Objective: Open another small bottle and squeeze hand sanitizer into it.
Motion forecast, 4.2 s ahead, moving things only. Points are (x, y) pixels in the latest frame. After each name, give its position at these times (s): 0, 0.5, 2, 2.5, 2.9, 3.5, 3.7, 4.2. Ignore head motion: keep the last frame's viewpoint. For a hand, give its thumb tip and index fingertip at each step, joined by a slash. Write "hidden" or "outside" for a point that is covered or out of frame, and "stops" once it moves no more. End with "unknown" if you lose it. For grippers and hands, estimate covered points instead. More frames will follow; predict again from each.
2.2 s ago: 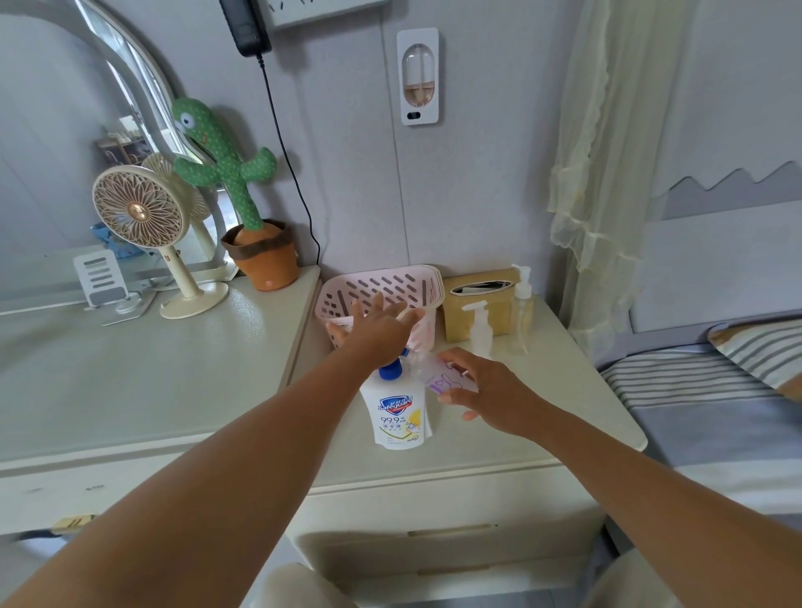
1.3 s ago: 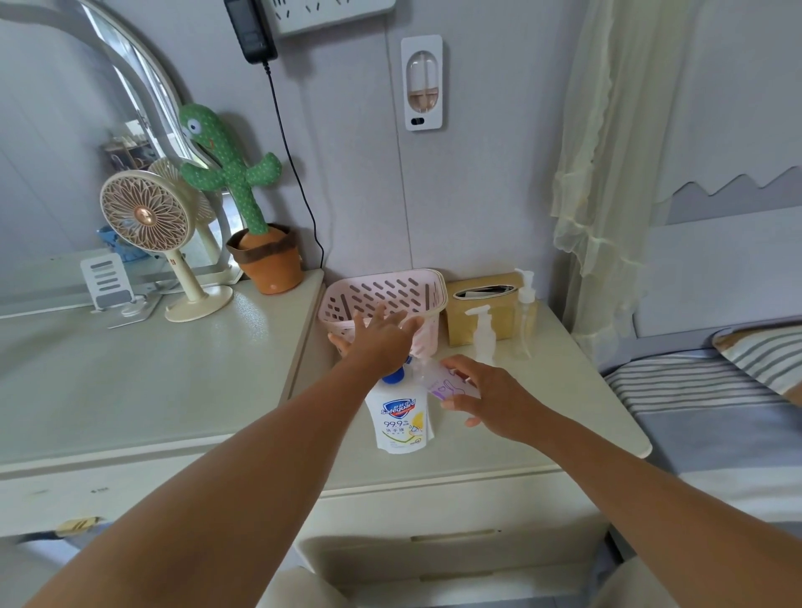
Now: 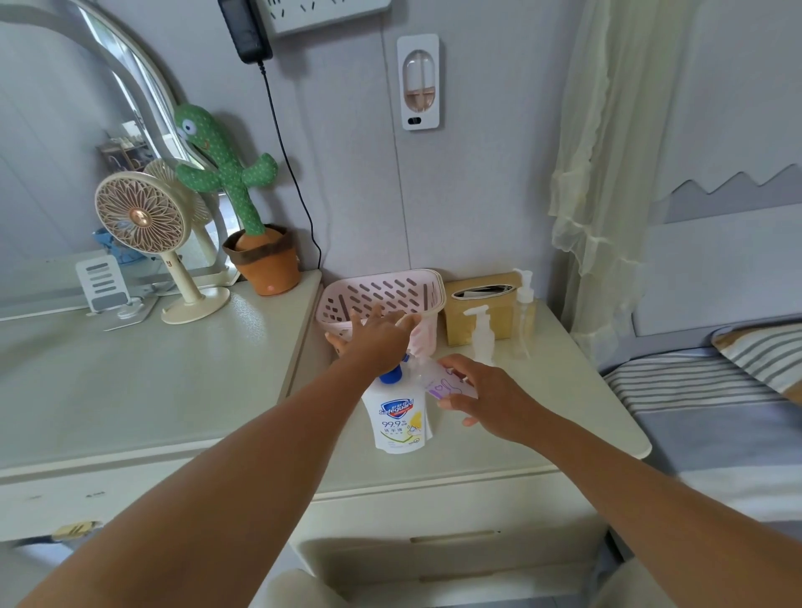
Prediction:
left hand: (404, 323)/(409, 310) (410, 320)/(404, 297) (407, 320)/(413, 307) (403, 330)/(409, 314) (402, 334)/(409, 312) (404, 330)/(412, 313) (397, 342)/(411, 316) (405, 330)/(412, 313)

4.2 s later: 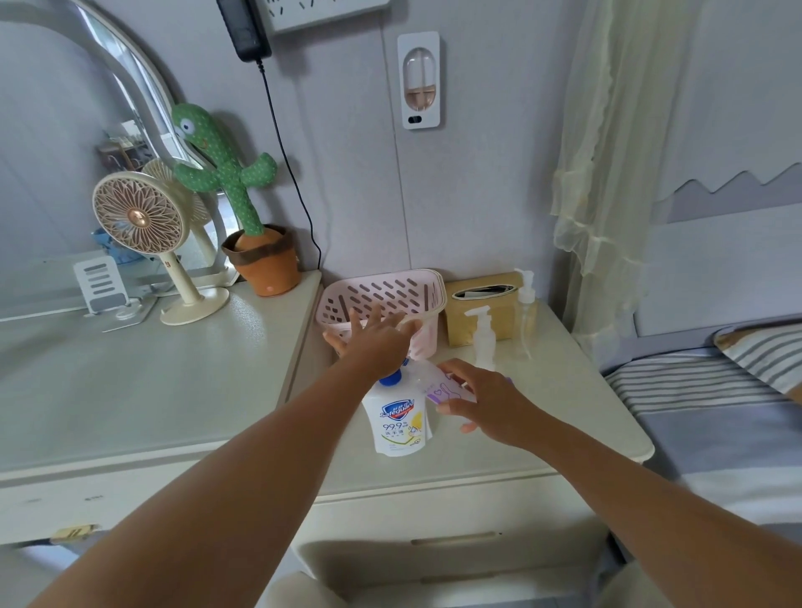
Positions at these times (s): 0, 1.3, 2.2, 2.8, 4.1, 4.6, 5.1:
small clear bottle with purple label: (442, 387) (441, 387) (441, 385) (440, 385) (430, 381) (433, 380) (467, 369)
white hand sanitizer bottle with blue pump: (397, 414) (397, 413) (397, 412) (397, 411) (388, 408) (366, 399) (361, 392)
left hand: (406, 330)/(413, 313) (392, 347)/(409, 319) (406, 324)/(414, 311) (413, 321)/(411, 307) (405, 306)/(393, 294) (377, 287)/(367, 282) (461, 323)/(452, 322)
right hand: (436, 400)/(431, 366) (436, 398)/(434, 365) (434, 397)/(433, 364) (434, 397)/(433, 365) (424, 398)/(425, 369) (427, 392)/(429, 364) (450, 379)/(473, 335)

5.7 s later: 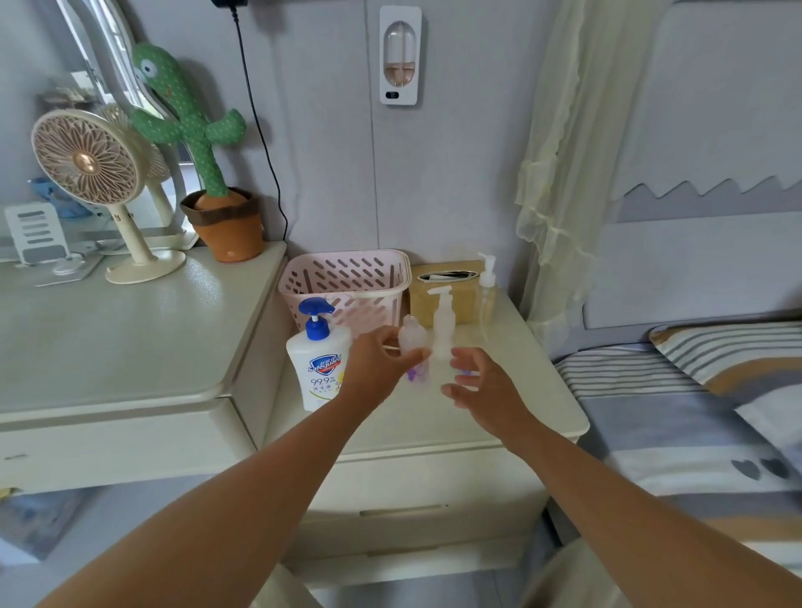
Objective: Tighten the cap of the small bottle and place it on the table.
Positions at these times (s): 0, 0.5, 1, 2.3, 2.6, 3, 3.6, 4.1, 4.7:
small clear bottle with purple label: (415, 350) (410, 377) (411, 374) (411, 375) (411, 377) (411, 380) stops
purple spray cap with tube: (465, 362) (465, 362) (465, 369) (462, 362) (462, 324) (461, 288) (419, 331) (410, 343) (410, 344)
left hand: (427, 347)/(414, 338) (422, 378)/(409, 363) (418, 393)/(413, 379) stops
right hand: (440, 383)/(451, 349) (465, 408)/(470, 383) (466, 391)/(468, 363) (452, 364)/(455, 357) (450, 327)/(453, 333) (449, 289)/(443, 304) (406, 334)/(409, 340) (400, 353)/(399, 347) (402, 355)/(402, 329)

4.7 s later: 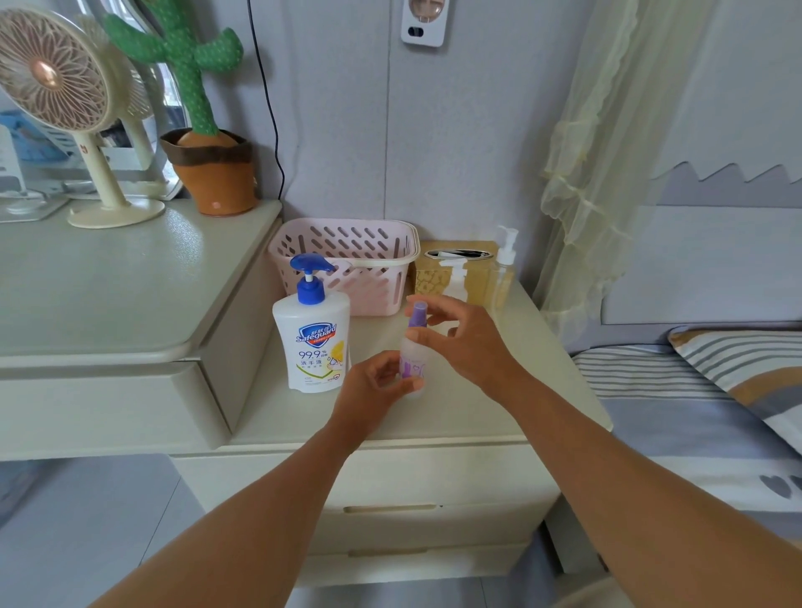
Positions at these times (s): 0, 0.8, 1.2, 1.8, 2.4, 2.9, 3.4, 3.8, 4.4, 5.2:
right hand: (408, 328)/(409, 298) (412, 331)/(410, 301) (394, 332)/(415, 310) (392, 334)/(420, 314) (398, 338)/(411, 312) (394, 335)/(418, 319) (399, 337)/(407, 307) (398, 335)/(417, 327) (398, 325)/(422, 326) (473, 350)/(477, 354)

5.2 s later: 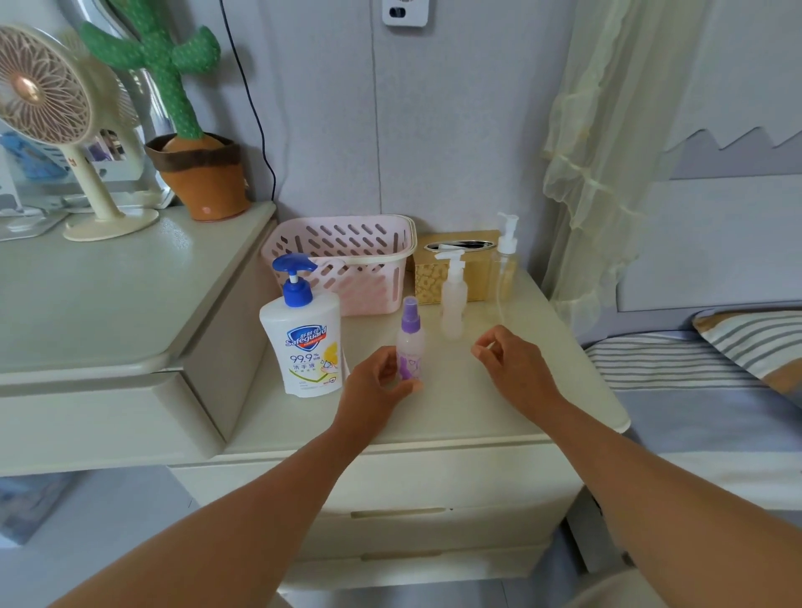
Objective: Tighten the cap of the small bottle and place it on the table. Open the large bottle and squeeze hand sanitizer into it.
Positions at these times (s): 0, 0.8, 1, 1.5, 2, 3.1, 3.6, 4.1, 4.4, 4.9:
small clear bottle with purple label: (410, 359) (419, 314) (419, 311) (429, 298) (429, 298) (429, 298) (429, 298) hidden hidden hidden
purple spray cap with tube: (410, 315) (413, 278) (412, 275) (418, 272) stops
large clear bottle: (504, 285) (504, 285) (504, 285) (504, 285) (512, 284) (498, 321) (456, 342) (418, 372) (415, 379) (417, 378)
white pump head with tube: (508, 233) (508, 233) (508, 233) (508, 233) (511, 233) (502, 264) (455, 289) (413, 303) stops
left hand: (419, 384)/(411, 361) (430, 338)/(414, 321) (429, 335)/(415, 318) (465, 314)/(459, 298) (536, 267)/(495, 240) (512, 304)/(497, 284) (469, 332)/(451, 313) (430, 357)/(414, 338) (427, 366)/(413, 345) (428, 363)/(412, 346)
right hand: (476, 345)/(481, 349) (489, 337)/(494, 343) (499, 333)/(502, 340) (521, 331)/(516, 336) (525, 332)/(521, 332) (536, 330)/(533, 333) (493, 300)/(491, 307) (395, 322)/(430, 312) (386, 329)/(426, 320) (391, 331)/(425, 317)

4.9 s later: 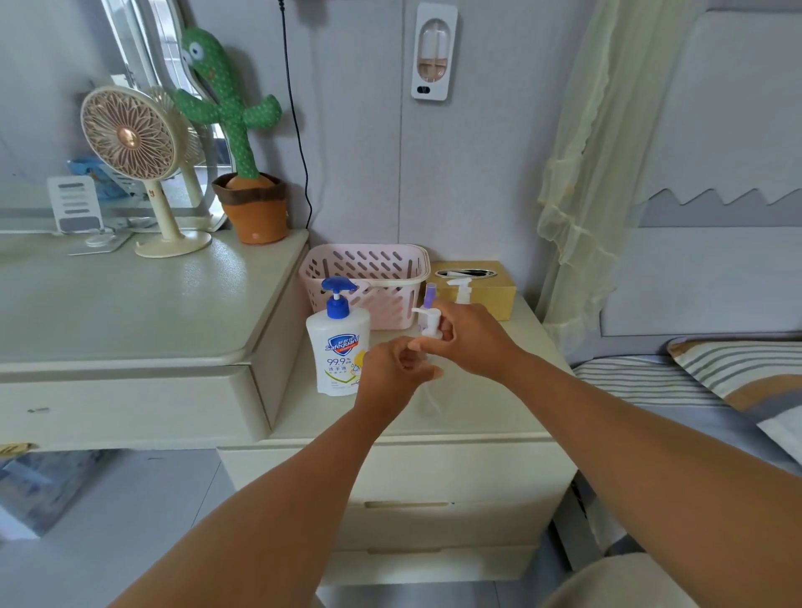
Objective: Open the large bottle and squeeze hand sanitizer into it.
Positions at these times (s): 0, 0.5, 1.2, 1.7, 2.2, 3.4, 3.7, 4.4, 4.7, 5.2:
large clear bottle: (430, 382) (430, 381) (432, 376) (430, 377) (445, 367) (416, 375) (412, 380) (416, 381) (409, 375) (405, 358)
white pump head with tube: (431, 323) (434, 324) (435, 321) (435, 319) (448, 290) (448, 287) (446, 291) (463, 292) (479, 273) (528, 224)
left hand: (440, 369)/(427, 355) (440, 372)/(432, 352) (443, 368)/(431, 349) (443, 368)/(431, 347) (457, 345)/(445, 335) (446, 347)/(434, 336) (441, 354)/(427, 340) (448, 356)/(434, 340) (429, 367)/(423, 346) (427, 366)/(414, 343)
right hand: (413, 341)/(441, 331) (415, 350)/(425, 326) (419, 343)/(434, 329) (416, 341)/(437, 326) (434, 312)/(447, 286) (425, 299)/(438, 296) (421, 305)/(432, 299) (426, 310)/(441, 316) (452, 290)/(462, 282) (501, 236)/(511, 226)

